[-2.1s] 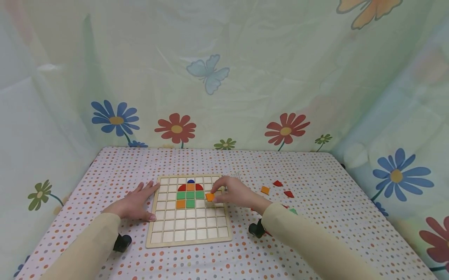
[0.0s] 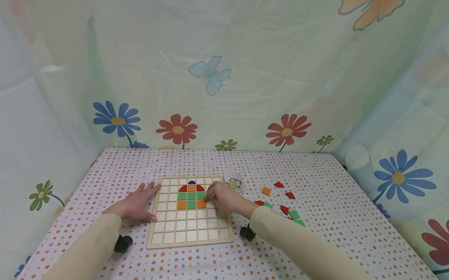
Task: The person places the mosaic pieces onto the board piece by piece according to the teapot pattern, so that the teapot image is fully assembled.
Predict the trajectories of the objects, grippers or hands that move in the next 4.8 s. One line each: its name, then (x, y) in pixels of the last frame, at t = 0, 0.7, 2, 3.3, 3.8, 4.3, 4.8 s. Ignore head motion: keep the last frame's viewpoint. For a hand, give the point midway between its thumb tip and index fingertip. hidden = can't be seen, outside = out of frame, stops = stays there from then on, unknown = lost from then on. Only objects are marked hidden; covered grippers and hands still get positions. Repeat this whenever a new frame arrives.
green square tile: (269, 205) (269, 205) (269, 205) (268, 209) (253, 204) (223, 208) (206, 212)
right hand: (219, 200) (247, 193) (283, 218) (281, 210) (266, 206) (237, 208) (220, 212)

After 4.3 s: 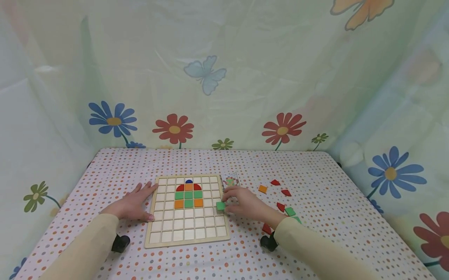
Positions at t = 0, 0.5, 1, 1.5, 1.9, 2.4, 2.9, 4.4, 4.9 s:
green square tile: (220, 206) (204, 210) (199, 211) stops
right hand: (234, 207) (217, 211) (212, 213) (211, 212) (211, 212) (218, 207) (256, 202) (301, 210) (303, 210)

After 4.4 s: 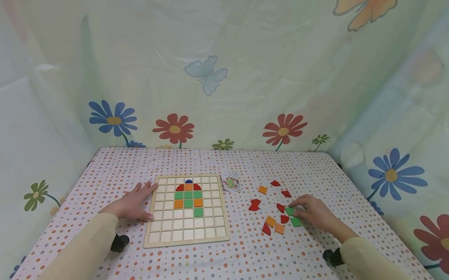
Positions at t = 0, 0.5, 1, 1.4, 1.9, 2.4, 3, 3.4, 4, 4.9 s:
green square tile: (290, 211) (291, 209) (258, 207) (229, 207) (201, 218) (190, 222) stops
right hand: (301, 211) (303, 211) (270, 208) (240, 208) (214, 219) (202, 224) (201, 225) (201, 224) (218, 212) (287, 210)

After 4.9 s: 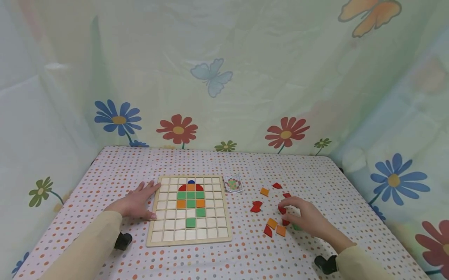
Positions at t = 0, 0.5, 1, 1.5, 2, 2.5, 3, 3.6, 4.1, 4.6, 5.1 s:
green square tile: (297, 227) (297, 227) (298, 225) (288, 222) (257, 217) (223, 217) (197, 218) (181, 224) stops
right hand: (289, 212) (307, 223) (309, 228) (299, 225) (268, 219) (235, 218) (210, 220) (194, 226) stops

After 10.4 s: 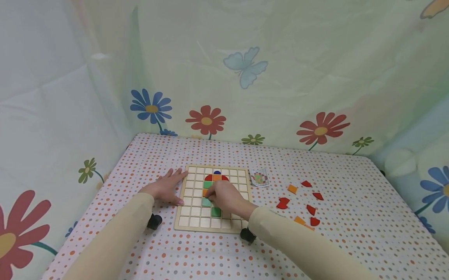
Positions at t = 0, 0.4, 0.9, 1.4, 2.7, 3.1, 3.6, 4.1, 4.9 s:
orange square tile: (300, 221) (300, 221) (300, 221) (300, 221) (300, 221) (300, 221) (300, 222) (298, 220) (262, 210)
right hand: (217, 199) (221, 198) (261, 187) (312, 197) (319, 236) (320, 236) (314, 228) (311, 224) (274, 213)

